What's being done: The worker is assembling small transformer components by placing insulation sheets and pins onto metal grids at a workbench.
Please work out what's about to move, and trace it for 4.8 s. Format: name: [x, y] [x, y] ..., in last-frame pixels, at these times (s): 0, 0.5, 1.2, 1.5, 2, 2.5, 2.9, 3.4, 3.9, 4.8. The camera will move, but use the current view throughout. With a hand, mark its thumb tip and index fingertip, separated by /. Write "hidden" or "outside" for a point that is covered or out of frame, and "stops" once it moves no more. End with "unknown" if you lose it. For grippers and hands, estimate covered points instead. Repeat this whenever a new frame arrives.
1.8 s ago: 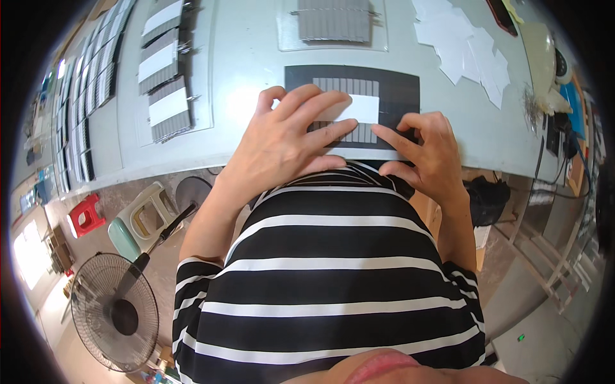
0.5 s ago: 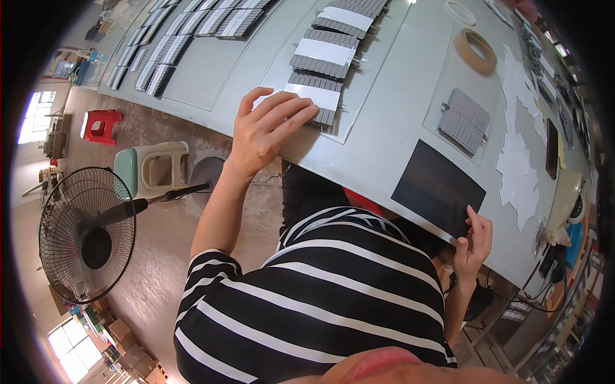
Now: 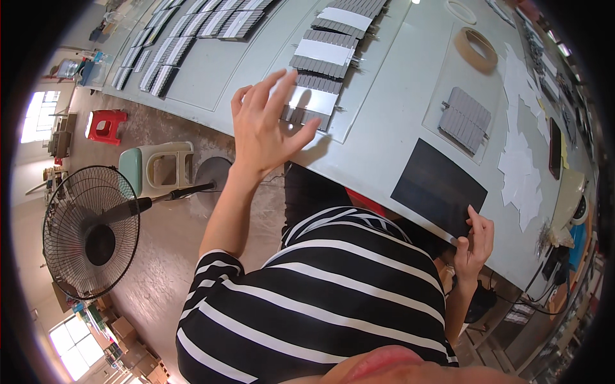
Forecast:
gray slatted metal grid on pin: [465, 118] [465, 118] [465, 118] [465, 118] [460, 113] [462, 112] [458, 158] [437, 192] stops
left hand: [315, 124]/[304, 82] [335, 96]/[290, 43] [388, 121]/[391, 79] [413, 103]/[413, 82] [430, 90]/[427, 86] [431, 88]/[428, 83] [423, 135]/[422, 132] [391, 178]/[399, 169] [388, 224]/[408, 197] unknown
right hand: [459, 234]/[470, 206] [459, 238]/[470, 210] [443, 159]/[460, 131] [441, 147]/[458, 122] [482, 132]/[482, 130] [481, 127]/[484, 130] [477, 174]/[481, 174] [454, 213]/[459, 205] [427, 243]/[442, 204] [418, 235]/[430, 194]

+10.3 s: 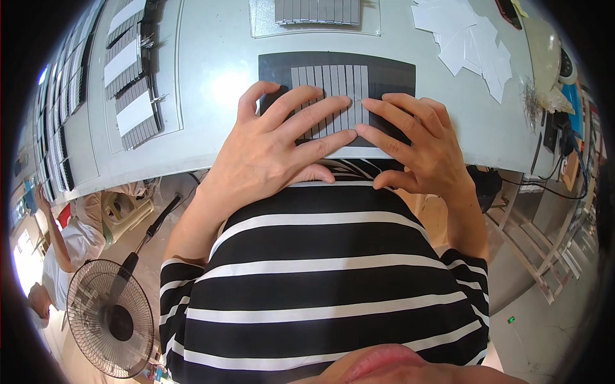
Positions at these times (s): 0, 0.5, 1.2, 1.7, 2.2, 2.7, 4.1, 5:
white insulation sheet: hidden hidden hidden hidden hidden hidden [319, 182] [346, 103]
left hand: [331, 181]/[351, 135] [329, 181]/[350, 135] [306, 181]/[316, 132] [304, 178]/[306, 134] [293, 173]/[294, 134] [278, 157]/[274, 124] [315, 179]/[309, 175] [286, 128]/[285, 113]

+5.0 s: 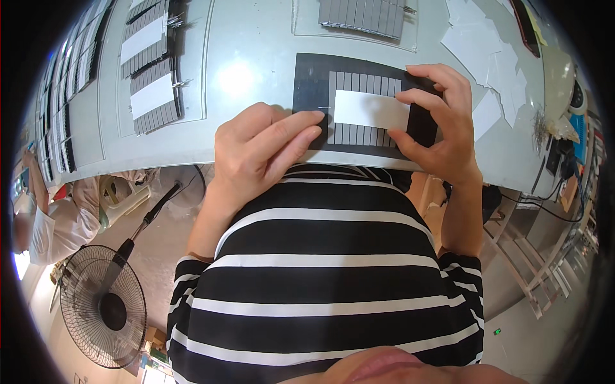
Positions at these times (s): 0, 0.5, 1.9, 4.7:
left hand: [313, 128]/[315, 114] [324, 140]/[331, 123] [321, 159]/[323, 142] [322, 162]/[325, 145]
right hand: [399, 127]/[404, 96] [394, 128]/[399, 101] [389, 158]/[397, 133] [387, 191]/[400, 147]

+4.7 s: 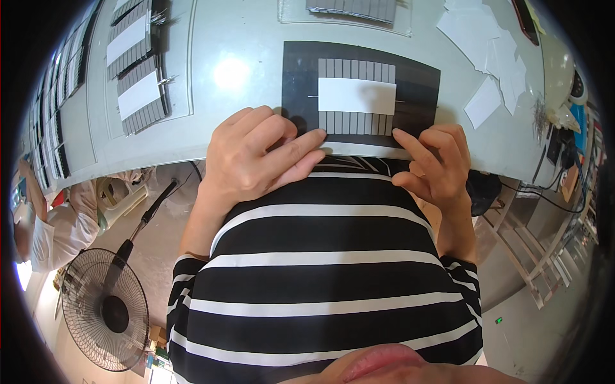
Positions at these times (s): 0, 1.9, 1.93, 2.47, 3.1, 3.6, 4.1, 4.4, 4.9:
left hand: [315, 154]/[317, 136] [310, 145]/[308, 123] [310, 145]/[308, 123] [310, 144]/[307, 122] [311, 145]/[307, 122] [309, 144]/[307, 122] [309, 143]/[306, 121] [303, 137]/[303, 115] [278, 121]/[279, 104]
right hand: [384, 182]/[395, 136] [385, 167]/[400, 112] [385, 167]/[400, 112] [532, 165]/[455, 128] [529, 161]/[447, 123] [527, 158]/[443, 122] [524, 154]/[441, 122] [562, 166]/[536, 126] [568, 108]/[567, 110]

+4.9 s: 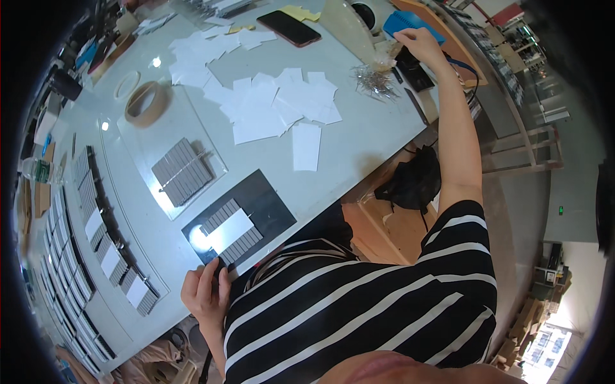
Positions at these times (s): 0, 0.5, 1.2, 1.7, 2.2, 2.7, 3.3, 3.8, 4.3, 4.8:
thin clear tape strip: hidden hidden hidden hidden hidden [290, 285] [278, 280] [267, 263] [257, 253] [248, 238]
right hand: [397, 34]/[400, 36] [404, 49]/[401, 53] [404, 63]/[400, 66] [397, 60]/[400, 63] [324, 256]/[321, 254] [310, 278]/[305, 276] [300, 267]/[296, 265] [290, 249]/[285, 246] [281, 237]/[275, 206] [269, 223]/[267, 193]

